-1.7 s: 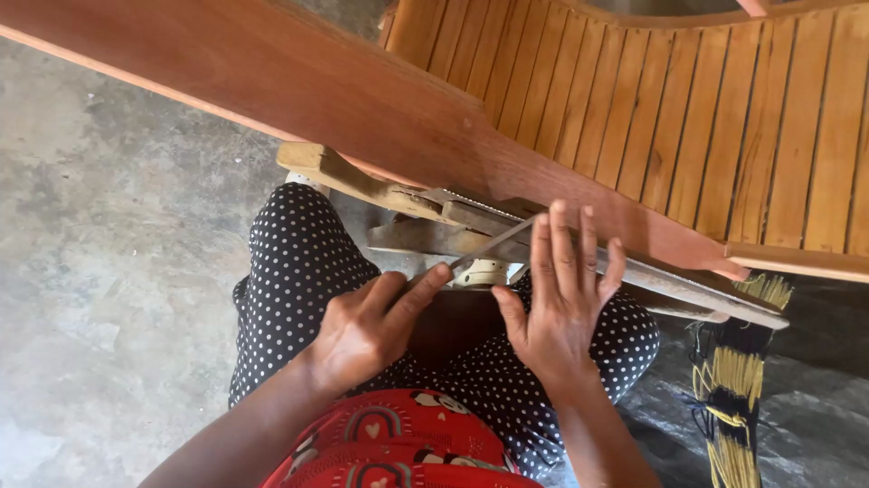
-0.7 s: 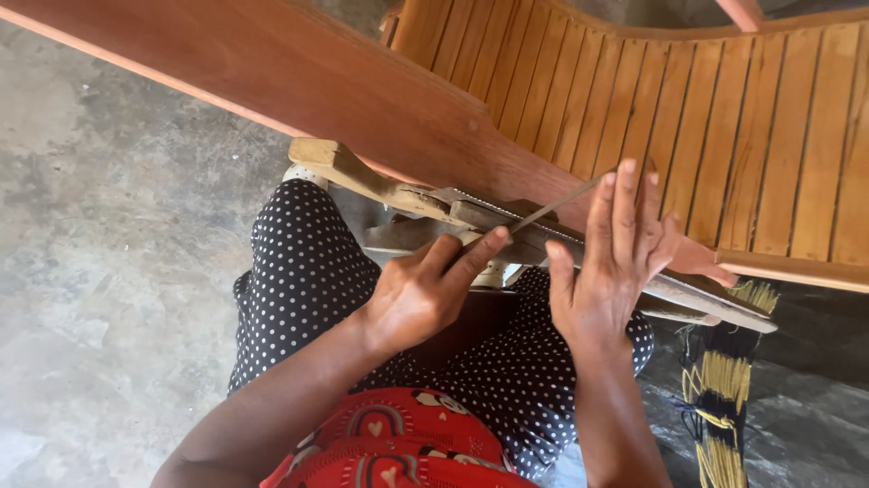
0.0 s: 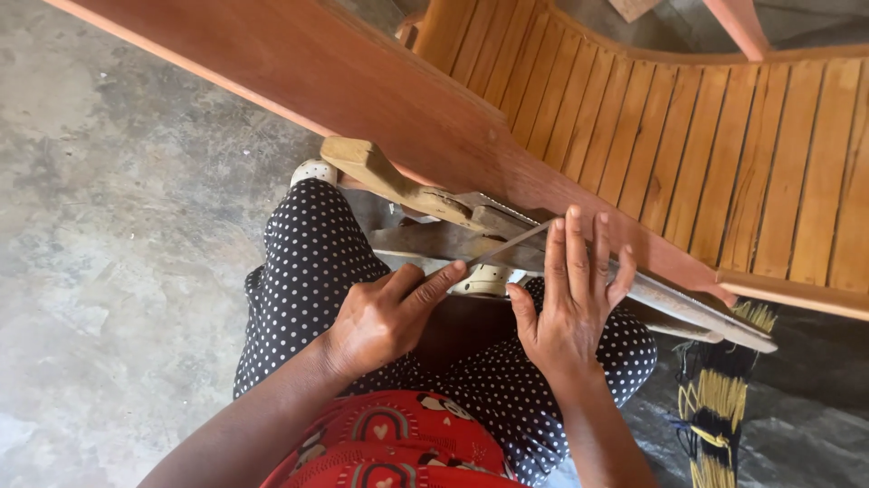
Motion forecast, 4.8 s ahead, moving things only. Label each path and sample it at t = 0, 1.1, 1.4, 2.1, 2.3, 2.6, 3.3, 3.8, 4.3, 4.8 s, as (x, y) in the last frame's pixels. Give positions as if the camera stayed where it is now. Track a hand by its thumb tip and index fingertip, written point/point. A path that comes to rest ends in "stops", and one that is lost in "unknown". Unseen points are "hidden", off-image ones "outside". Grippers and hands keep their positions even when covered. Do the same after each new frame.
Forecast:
slim metal hand file: (497, 249) (526, 224) (528, 225) (508, 232) (494, 236) (535, 206) (523, 207) (529, 195) (523, 195) (524, 172)
left hand: (427, 300)/(457, 257) (448, 274)/(485, 233) (450, 275)/(484, 236) (433, 280)/(467, 244) (423, 285)/(456, 248) (456, 261)/(495, 220) (452, 257)/(487, 216) (428, 252)/(488, 206) (438, 242)/(485, 203) (451, 226)/(497, 195)
right hand: (512, 283)/(559, 222) (538, 260)/(588, 199) (546, 262)/(590, 199) (527, 273)/(575, 206) (505, 276)/(556, 211) (551, 240)/(602, 176) (550, 233)/(601, 172) unknown

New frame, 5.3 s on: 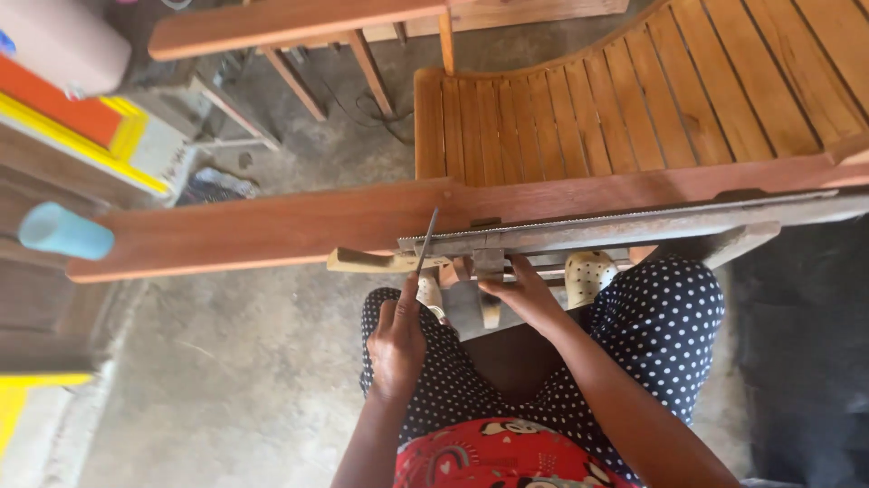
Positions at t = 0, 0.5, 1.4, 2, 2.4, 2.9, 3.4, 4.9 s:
slim metal hand file: (425, 248) (430, 250) (432, 244) (428, 255) (435, 221) (451, 201) (431, 237) (438, 218)
left hand: (411, 303)/(410, 273) (415, 314)/(415, 285) (418, 302)/(419, 272) (415, 313)/(419, 282) (420, 285)/(420, 251) (433, 266)/(433, 232) (419, 297)/(420, 265) (426, 279)/(426, 245)
right hand: (482, 280)/(501, 253) (474, 288)/(507, 247) (474, 296)/(513, 258) (476, 299)/(513, 261) (477, 299)/(514, 260) (477, 300)/(514, 259) (475, 302)/(512, 261) (473, 307)/(510, 265)

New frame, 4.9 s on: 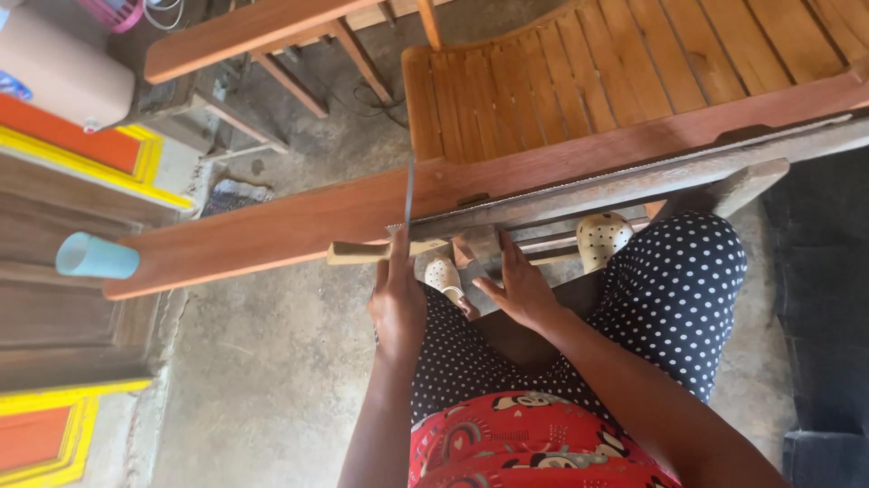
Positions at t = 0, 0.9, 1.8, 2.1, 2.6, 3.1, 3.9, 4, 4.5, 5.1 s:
slim metal hand file: (409, 203) (400, 208) (395, 234) (401, 202) (402, 240) (393, 212) (391, 232) (395, 234) (386, 207) (387, 212)
left hand: (410, 264)/(402, 232) (397, 259)/(390, 227) (397, 295)/(388, 263) (402, 267)/(393, 235) (402, 299)/(394, 270) (396, 278)/(386, 247) (393, 295)/(383, 265) (395, 296)/(386, 266) (387, 260)/(375, 231) (388, 272)/(380, 243)

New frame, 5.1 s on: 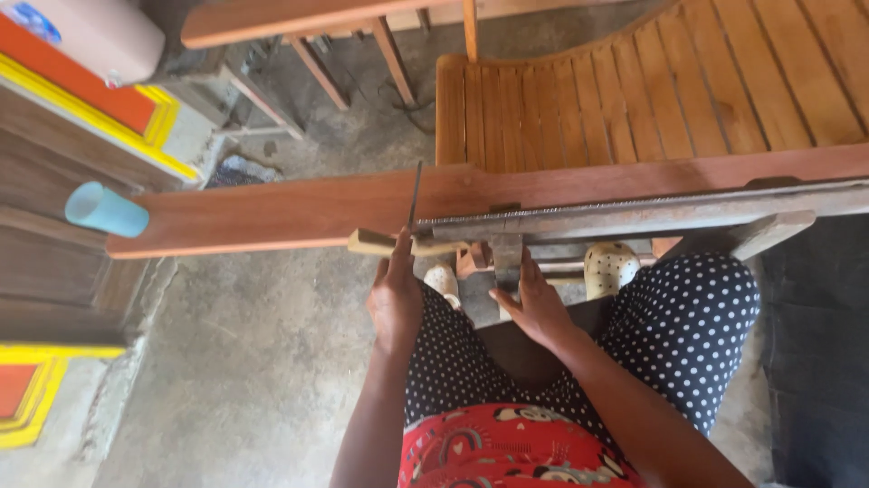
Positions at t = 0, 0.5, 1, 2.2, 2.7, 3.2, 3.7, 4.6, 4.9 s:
slim metal hand file: (414, 205) (417, 233) (429, 189) (411, 239) (417, 234) (415, 205) (422, 191) (424, 185) (426, 236)
left hand: (405, 264)/(402, 234) (411, 292)/(407, 262) (420, 253)/(415, 221) (404, 302)/(400, 270) (405, 303)/(406, 265) (408, 270)/(401, 237) (419, 255)/(408, 223) (422, 254)/(411, 217) (418, 303)/(413, 266)

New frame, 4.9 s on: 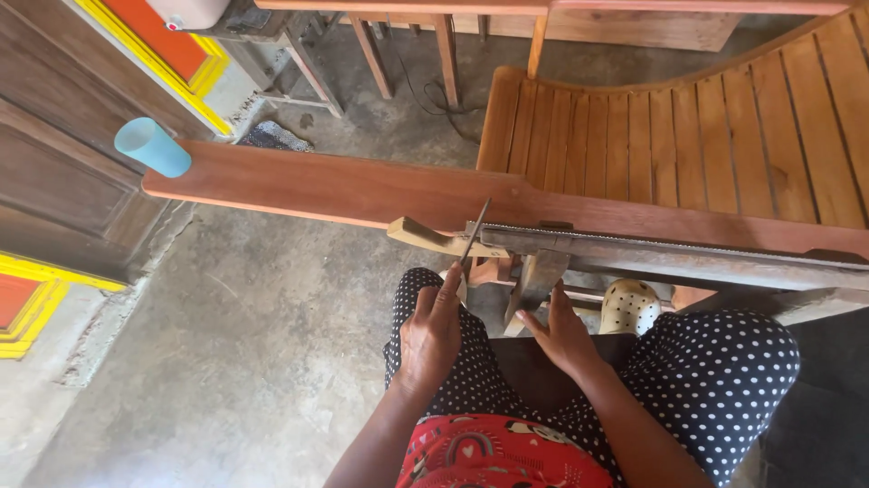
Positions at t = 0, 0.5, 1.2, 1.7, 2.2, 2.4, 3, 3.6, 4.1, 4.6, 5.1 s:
slim metal hand file: (472, 237) (478, 206) (495, 224) (506, 196) (521, 200) (523, 211) (517, 230) (530, 204) (544, 197) (520, 215) (503, 239)
left hand: (450, 302)/(455, 264) (461, 273)/(461, 234) (471, 285)/(475, 249) (483, 266)/(487, 224) (493, 269)/(500, 225) (493, 279)/(500, 237) (486, 296)/(495, 256) (502, 277)/(509, 231) (513, 269)/(522, 225) (488, 287)/(501, 241) (481, 307)/(487, 265)

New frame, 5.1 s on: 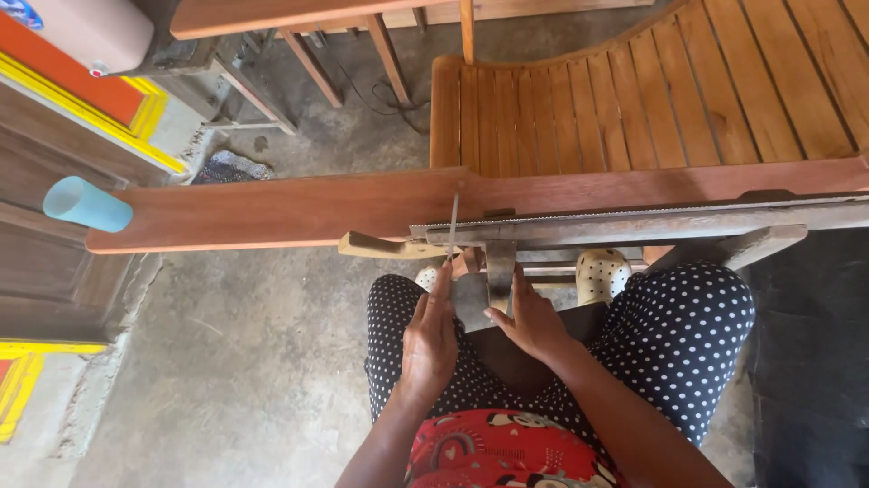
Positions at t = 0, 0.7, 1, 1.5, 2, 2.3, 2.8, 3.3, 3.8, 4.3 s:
slim metal hand file: (452, 233) (469, 187) (470, 223) (485, 195) (494, 196) (479, 223) (498, 196) (502, 190) (487, 232) (491, 224)
left hand: (444, 305)/(441, 262) (465, 261)/(460, 216) (457, 294)/(458, 253) (462, 268)/(471, 225) (468, 268)/(482, 228) (459, 292)/(468, 251) (477, 264)/(488, 223) (479, 261)/(489, 221) (464, 299)/(475, 257) (468, 294)/(478, 254)

